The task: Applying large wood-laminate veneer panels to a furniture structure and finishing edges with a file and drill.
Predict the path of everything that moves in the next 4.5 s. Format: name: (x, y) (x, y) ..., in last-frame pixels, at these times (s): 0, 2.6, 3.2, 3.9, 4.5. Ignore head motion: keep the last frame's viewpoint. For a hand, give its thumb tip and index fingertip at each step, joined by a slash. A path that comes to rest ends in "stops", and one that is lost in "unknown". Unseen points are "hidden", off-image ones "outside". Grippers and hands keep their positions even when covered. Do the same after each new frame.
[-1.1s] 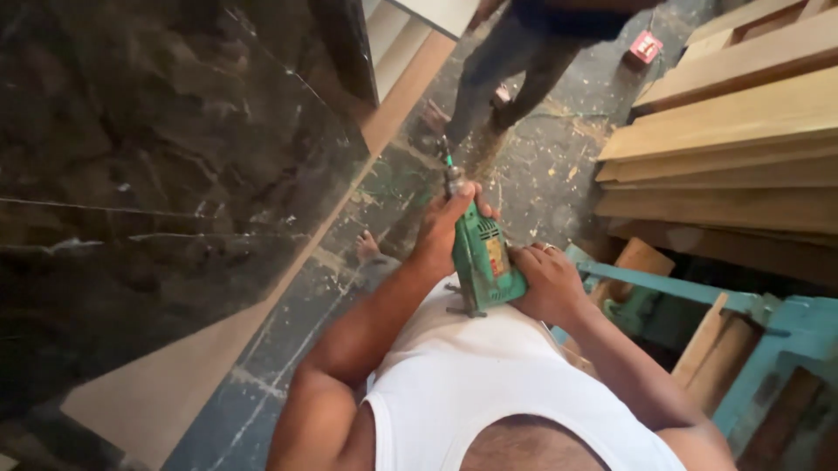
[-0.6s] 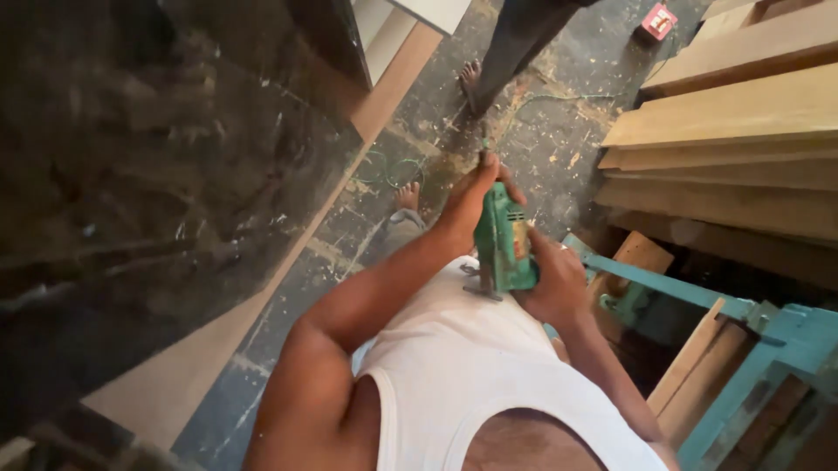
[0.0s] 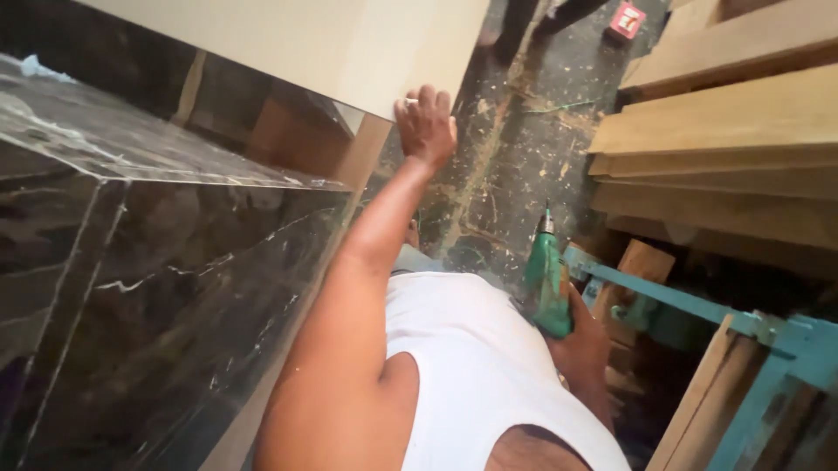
green electric drill: (547, 281) (498, 68) hidden hidden hidden
flat metal file: hidden (413, 246) (456, 113) (432, 103) (446, 109)
large cream laminated panel: (327, 39) (335, 109) (420, 31) (390, 18) (394, 26)
left hand: (452, 119)/(441, 100) (406, 258)/(396, 242) (401, 130)/(411, 125) stops
right hand: (531, 324)/(566, 282) (445, 33)/outside (518, 127)/(484, 110) (496, 116)/(461, 101) (504, 118)/(467, 105)

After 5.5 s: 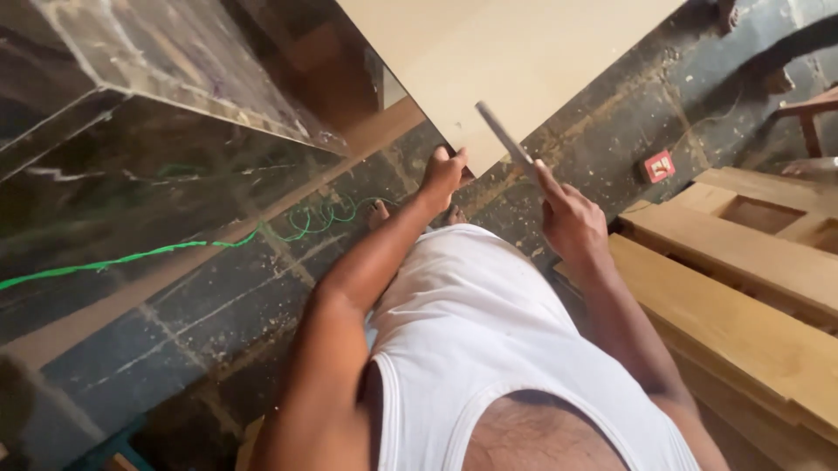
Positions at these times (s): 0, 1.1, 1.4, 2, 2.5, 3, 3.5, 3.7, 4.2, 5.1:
flat metal file: (513, 148) (622, 133) (610, 97) (609, 90) (617, 97) (627, 92) (607, 102) stops
large cream laminated panel: (498, 52) outside outside stops
left hand: (467, 149)/(467, 150) (540, 95)/(536, 76) (522, 37)/(562, 4) (513, 39)/(558, 11) (524, 37)/(563, 2) (524, 30)/(562, 2) (523, 35)/(565, 1) (522, 36)/(565, 1) (523, 34)/(563, 4) (524, 38)/(561, 7)
right hand: (548, 199)/(537, 162) (620, 180)/(639, 155) (600, 158)/(617, 115) (616, 154)/(620, 105) (636, 150)/(635, 102) (652, 148)/(638, 101) (624, 154)/(620, 110) (620, 147)/(622, 106) (612, 155)/(615, 112) (611, 150)/(617, 105)

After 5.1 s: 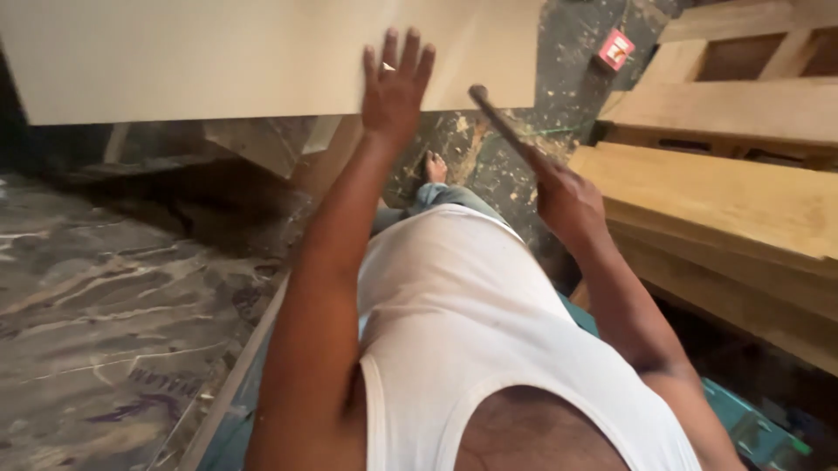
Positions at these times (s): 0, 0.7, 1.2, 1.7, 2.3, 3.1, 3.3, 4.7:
flat metal file: (515, 140) (518, 132) (518, 144) (525, 114) (541, 113) (539, 76) (537, 89) (533, 71)
large cream laminated panel: (275, 52) (275, 52) (275, 52) (275, 52) (355, 67) (483, 45) (479, 42) (474, 43)
left hand: (412, 87)/(431, 44) (411, 86)/(431, 41) (413, 82)/(430, 38) (408, 89)/(428, 41) (454, 119)/(432, 68) (460, 96)/(465, 98) (460, 92)/(466, 97) (495, 83)/(489, 78)
right hand: (544, 179)/(529, 139) (543, 177)/(531, 137) (542, 181)/(531, 142) (566, 161)/(539, 121) (580, 128)/(569, 112) (584, 76)/(538, 62) (575, 85)/(533, 72) (586, 48)/(529, 56)

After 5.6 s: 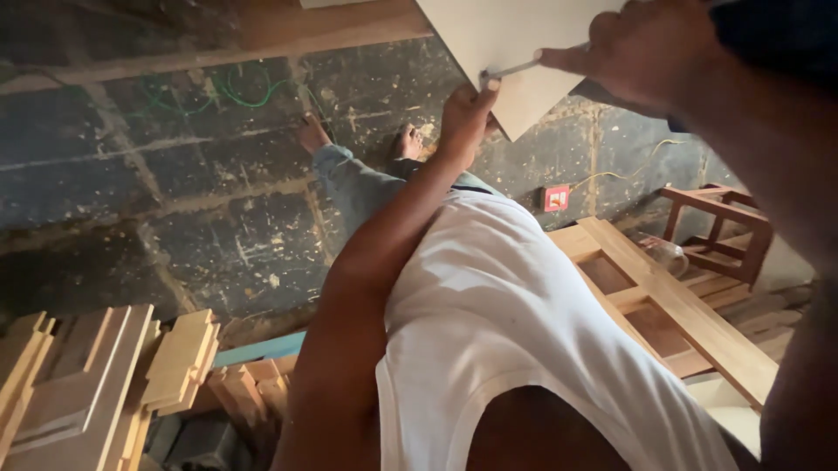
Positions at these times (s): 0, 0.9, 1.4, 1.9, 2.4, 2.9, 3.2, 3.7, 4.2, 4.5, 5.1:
flat metal file: (543, 62) (559, 144) (458, 161) (439, 131) (456, 155) (510, 109) (495, 123) (510, 112) (523, 110) (521, 115) (518, 121)
large cream laminated panel: (511, 39) outside outside outside outside outside outside outside outside outside outside
left hand: (494, 83)/(491, 101) (501, 67)/(503, 63) (476, 20)/(494, 2) (451, 28)/(495, 26) (456, 25)/(496, 23) (450, 25)/(493, 23) (404, 121)/(399, 108) (450, 57)/(450, 64) (446, 64)/(448, 72) (448, 58)/(451, 73) (450, 57)/(451, 70)
right hand: (581, 64)/(557, 51) (559, 168)/(568, 147) (466, 135)/(484, 122) (481, 76)/(479, 93) (466, 103)/(503, 97) (503, 102)/(513, 52) (488, 103)/(499, 97) (495, 101)/(516, 75) (502, 101)/(518, 64) (508, 115)/(514, 75) (497, 108)/(510, 90)

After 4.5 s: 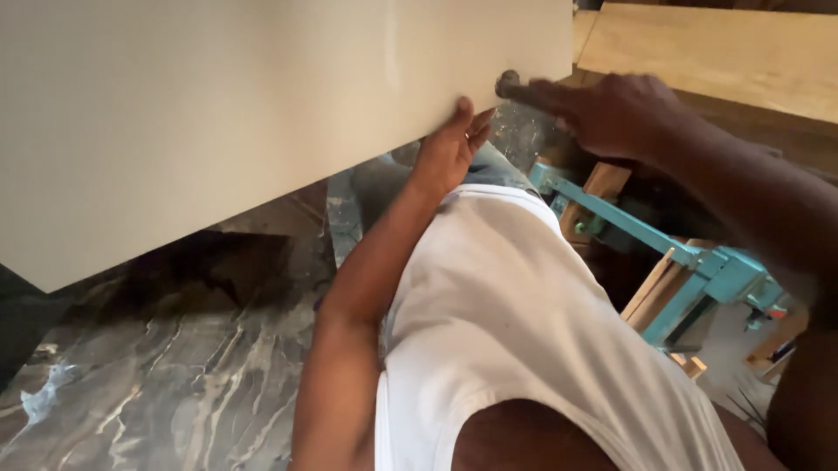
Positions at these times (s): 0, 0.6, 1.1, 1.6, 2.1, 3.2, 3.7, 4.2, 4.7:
flat metal file: (576, 105) (579, 111) (655, 96) (622, 98) (659, 94) (661, 83) (658, 78) (654, 74) (663, 85)
small curved laminate chip: hidden hidden hidden hidden hidden hidden (498, 73) outside outside
left hand: (465, 106)/(472, 99) (465, 103)/(470, 96) (463, 100)/(466, 97) (521, 105)/(525, 95) (506, 91)/(501, 80) (520, 82)/(513, 80) (523, 71)/(513, 81) (546, 82)/(545, 82) (525, 99)/(539, 85)
right hand: (567, 120)/(531, 77) (555, 130)/(540, 85) (588, 108)/(536, 68) (627, 117)/(614, 65) (660, 111)/(652, 65) (666, 99)/(655, 53) (660, 92)/(650, 46) (659, 94)/(647, 49) (665, 106)/(666, 59)

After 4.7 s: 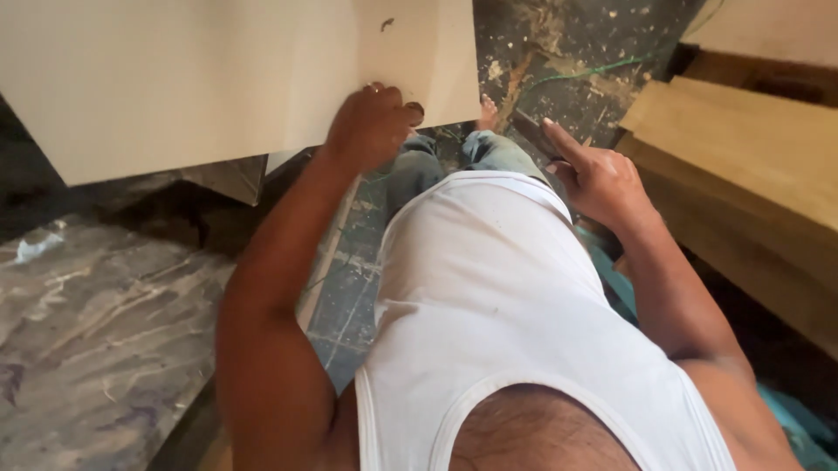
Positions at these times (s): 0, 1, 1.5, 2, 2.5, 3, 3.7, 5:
flat metal file: (550, 147) (513, 176) (435, 99) (474, 41) (543, 82) (553, 148) (564, 175) (629, 122)
small dark laminate chip: hidden hidden hidden hidden (415, 114) (426, 61) stops
left hand: (405, 128)/(417, 118) (403, 128)/(403, 114) (402, 124)/(405, 115) (399, 126)/(411, 115) (401, 128)/(406, 125) (402, 110)/(385, 100) (401, 117)/(390, 115) (405, 127)/(407, 116)
right hand: (555, 169)/(550, 121) (537, 187)/(553, 166) (400, 98)/(410, 82) outside/(496, 0) (567, 61)/(563, 55) (561, 137)/(560, 127) (535, 187)/(541, 181) (597, 145)/(598, 130)

